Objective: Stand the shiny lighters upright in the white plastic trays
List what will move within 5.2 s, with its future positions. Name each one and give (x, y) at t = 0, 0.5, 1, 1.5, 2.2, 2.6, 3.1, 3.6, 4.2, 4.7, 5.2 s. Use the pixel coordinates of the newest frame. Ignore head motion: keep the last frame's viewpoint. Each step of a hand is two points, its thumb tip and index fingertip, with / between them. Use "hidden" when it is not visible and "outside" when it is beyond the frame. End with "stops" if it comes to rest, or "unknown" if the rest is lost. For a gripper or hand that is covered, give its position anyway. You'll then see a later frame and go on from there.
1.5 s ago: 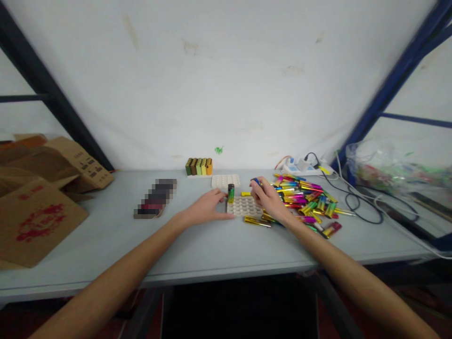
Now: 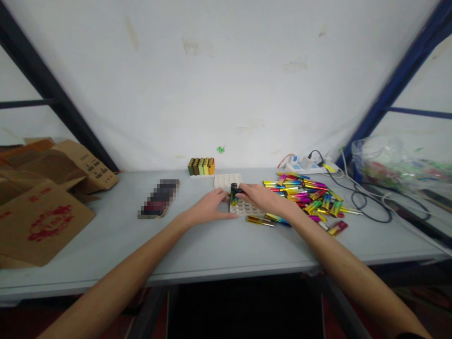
gold lighter: (257, 220) (257, 220) (252, 213) (255, 188) (255, 187) (245, 199) (234, 201) stops
red and gold lighter: hidden hidden hidden hidden hidden hidden hidden hidden (264, 175) (264, 180) (245, 200)
right hand: (235, 197)/(237, 194) (256, 210)/(260, 210) (261, 216)/(259, 210) (254, 175)/(249, 181) (247, 187)/(255, 197) (241, 194)/(245, 199) (233, 203)/(236, 202) (266, 188)/(265, 189) (266, 178)/(265, 178) (257, 173)/(259, 182) (242, 188)/(245, 208)

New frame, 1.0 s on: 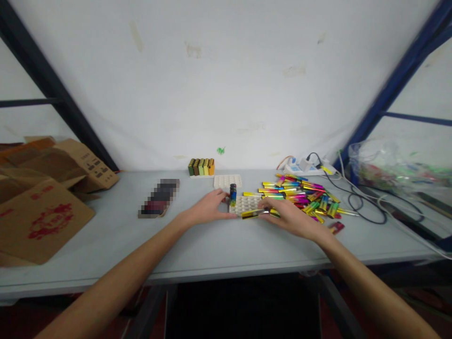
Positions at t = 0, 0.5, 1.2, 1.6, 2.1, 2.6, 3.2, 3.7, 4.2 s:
gold lighter: (252, 214) (256, 190) (255, 188) (245, 200) (234, 202) stops
red and gold lighter: hidden hidden hidden hidden hidden hidden (264, 177) (264, 181) (245, 201)
right hand: (261, 217)/(258, 211) (254, 177)/(249, 183) (247, 188)/(255, 198) (241, 195)/(245, 200) (233, 204)/(236, 203) (265, 189)/(265, 190) (266, 180)/(265, 179) (258, 175)/(259, 183) (242, 189)/(245, 209)

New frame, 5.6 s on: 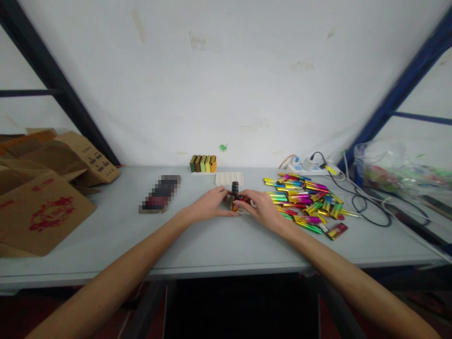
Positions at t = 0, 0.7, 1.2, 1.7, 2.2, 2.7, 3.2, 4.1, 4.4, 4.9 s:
blue and gold lighter: hidden hidden hidden (274, 179) (268, 181) (269, 188) (252, 191) (241, 192) stops
gold lighter: (253, 192) (253, 192) (253, 192) (253, 192) (253, 192) (253, 192) hidden hidden (253, 193) (256, 182)
right hand: (235, 203)/(236, 201) (272, 190)/(272, 192) (277, 194)/(277, 193) (266, 178)/(268, 179) (259, 179)/(263, 193) (258, 184)/(268, 196) (248, 189)/(255, 197) (240, 200)/(242, 199) (256, 188)/(256, 188) (259, 187)/(260, 184)

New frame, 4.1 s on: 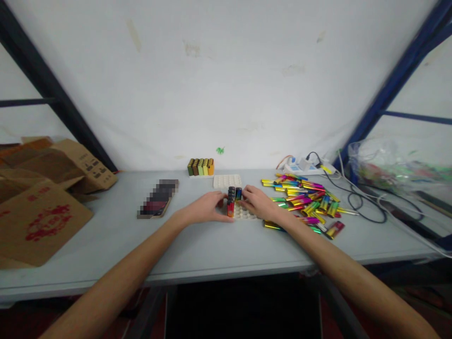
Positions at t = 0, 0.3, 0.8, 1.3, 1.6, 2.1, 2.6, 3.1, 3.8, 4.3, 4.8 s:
gold lighter: hidden (251, 195) (254, 183) (251, 179) (258, 181) (259, 180) (262, 186) (259, 188) (249, 193) (239, 198) (238, 199)
right hand: (239, 202)/(241, 201) (254, 189)/(254, 189) (257, 188)/(258, 185) (254, 182)/(255, 182) (256, 179)/(259, 181) (256, 182)/(258, 179) (261, 172)/(260, 190) (255, 181)/(259, 195) (246, 190)/(247, 194) (241, 197)/(244, 198) (263, 187)/(263, 188)

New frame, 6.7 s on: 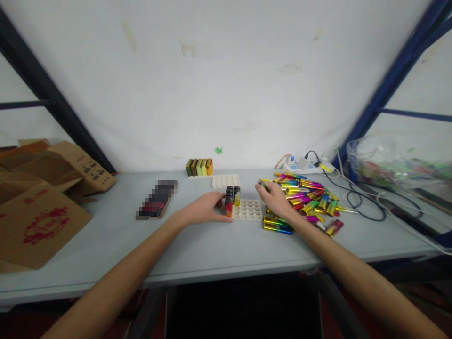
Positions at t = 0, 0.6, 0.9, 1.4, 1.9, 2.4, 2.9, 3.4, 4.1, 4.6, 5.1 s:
green and gold lighter: (265, 186) (245, 198) (238, 201) (236, 199) (236, 199) (236, 199) (236, 199) (236, 199) (236, 199) (236, 199) hidden
blue and gold lighter: (278, 228) (278, 228) (278, 228) (278, 228) (274, 220) (272, 191) (255, 182) (259, 190) (251, 190) (238, 202) (236, 202)
right hand: (255, 184)/(264, 194) (245, 193)/(253, 201) (238, 201)/(245, 205) (274, 202)/(272, 198) (278, 224)/(276, 220) (276, 201)/(276, 199) (252, 176)/(252, 183) (255, 178)/(259, 195) (247, 186)/(248, 189) (236, 202)/(241, 204) (260, 194)/(259, 194)

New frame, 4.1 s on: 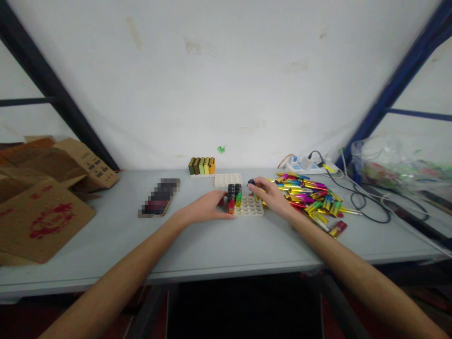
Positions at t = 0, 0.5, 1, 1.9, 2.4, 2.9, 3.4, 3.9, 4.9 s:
blue and gold lighter: (254, 189) (240, 201) (238, 201) (238, 201) (238, 201) (238, 201) (238, 201) hidden hidden
magenta and gold lighter: hidden hidden hidden (265, 186) (269, 182) (263, 182) (244, 204) (240, 205) (239, 205)
right hand: (250, 185)/(250, 188) (238, 201)/(243, 203) (262, 193)/(261, 194) (260, 180)/(265, 189) (259, 178)/(267, 192) (255, 182)/(259, 190) (242, 202)/(250, 207) (237, 208)/(242, 209) (267, 193)/(268, 190)

